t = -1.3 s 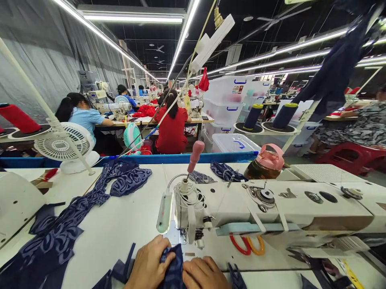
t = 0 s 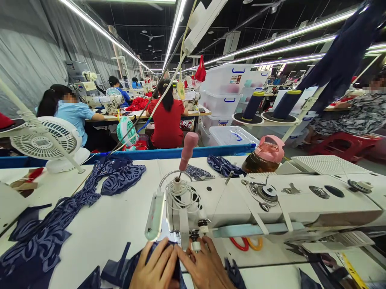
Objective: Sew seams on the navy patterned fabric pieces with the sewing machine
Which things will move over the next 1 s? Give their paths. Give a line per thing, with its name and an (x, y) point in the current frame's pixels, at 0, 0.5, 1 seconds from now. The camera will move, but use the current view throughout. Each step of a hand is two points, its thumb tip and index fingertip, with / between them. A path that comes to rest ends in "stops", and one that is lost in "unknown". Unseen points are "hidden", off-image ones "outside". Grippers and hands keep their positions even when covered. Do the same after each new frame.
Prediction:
navy patterned fabric garment: (164, 271) (165, 259) (166, 259)
left hand: (173, 266)/(175, 248) (167, 256)/(178, 243) (168, 255)/(179, 241)
right hand: (184, 265)/(177, 244) (196, 254)/(187, 250) (199, 252)/(192, 255)

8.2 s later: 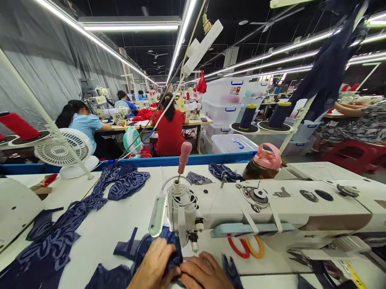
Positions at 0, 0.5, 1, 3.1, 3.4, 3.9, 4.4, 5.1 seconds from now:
navy patterned fabric garment: (158, 250) (159, 249) (155, 251) (150, 242) (151, 245) (150, 240) stops
left hand: (177, 259)/(175, 254) (173, 263)/(177, 260) (170, 254)/(179, 246) (170, 248)/(178, 244) (167, 251)/(177, 252) (172, 248)/(180, 245) (169, 256)/(176, 256) (168, 253)/(174, 247)

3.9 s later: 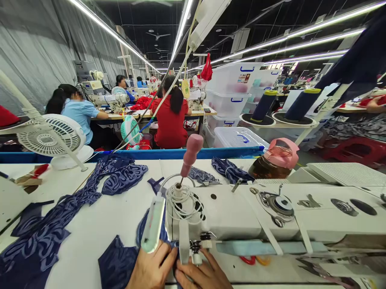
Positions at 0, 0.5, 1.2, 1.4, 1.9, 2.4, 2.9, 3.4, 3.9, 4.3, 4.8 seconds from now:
navy patterned fabric garment: (145, 245) (146, 247) (147, 247) (146, 248) (149, 246) (148, 242) (149, 244) (150, 238) (151, 248) stops
left hand: (169, 256)/(178, 250) (165, 265)/(173, 263) (165, 260)/(172, 252) (162, 259)/(173, 255) (172, 264)/(179, 254) (168, 253)/(176, 245) (167, 259)/(176, 254) (168, 257)/(178, 252) (173, 270)/(179, 260) (177, 270)/(181, 253) (159, 255)/(161, 233)
right hand: (182, 279)/(178, 275) (180, 283)/(180, 285) (183, 281)/(181, 276) (182, 278)/(181, 277) (182, 278)/(180, 280) unknown

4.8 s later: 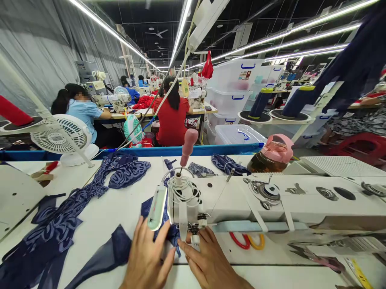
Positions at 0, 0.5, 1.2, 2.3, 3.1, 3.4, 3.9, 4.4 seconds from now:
navy patterned fabric garment: (154, 231) (155, 228) (153, 227) (150, 229) (150, 227) (148, 229) (148, 227) (147, 224)
left hand: (163, 237)/(164, 219) (169, 240)/(178, 233) (170, 236)/(178, 232) unknown
right hand: (190, 254)/(180, 240) (185, 254)/(182, 242) (186, 248)/(182, 248) (186, 248)/(182, 249) (190, 236)/(183, 235) (190, 239)/(185, 233) (196, 240)/(187, 235) (186, 245)/(182, 244)

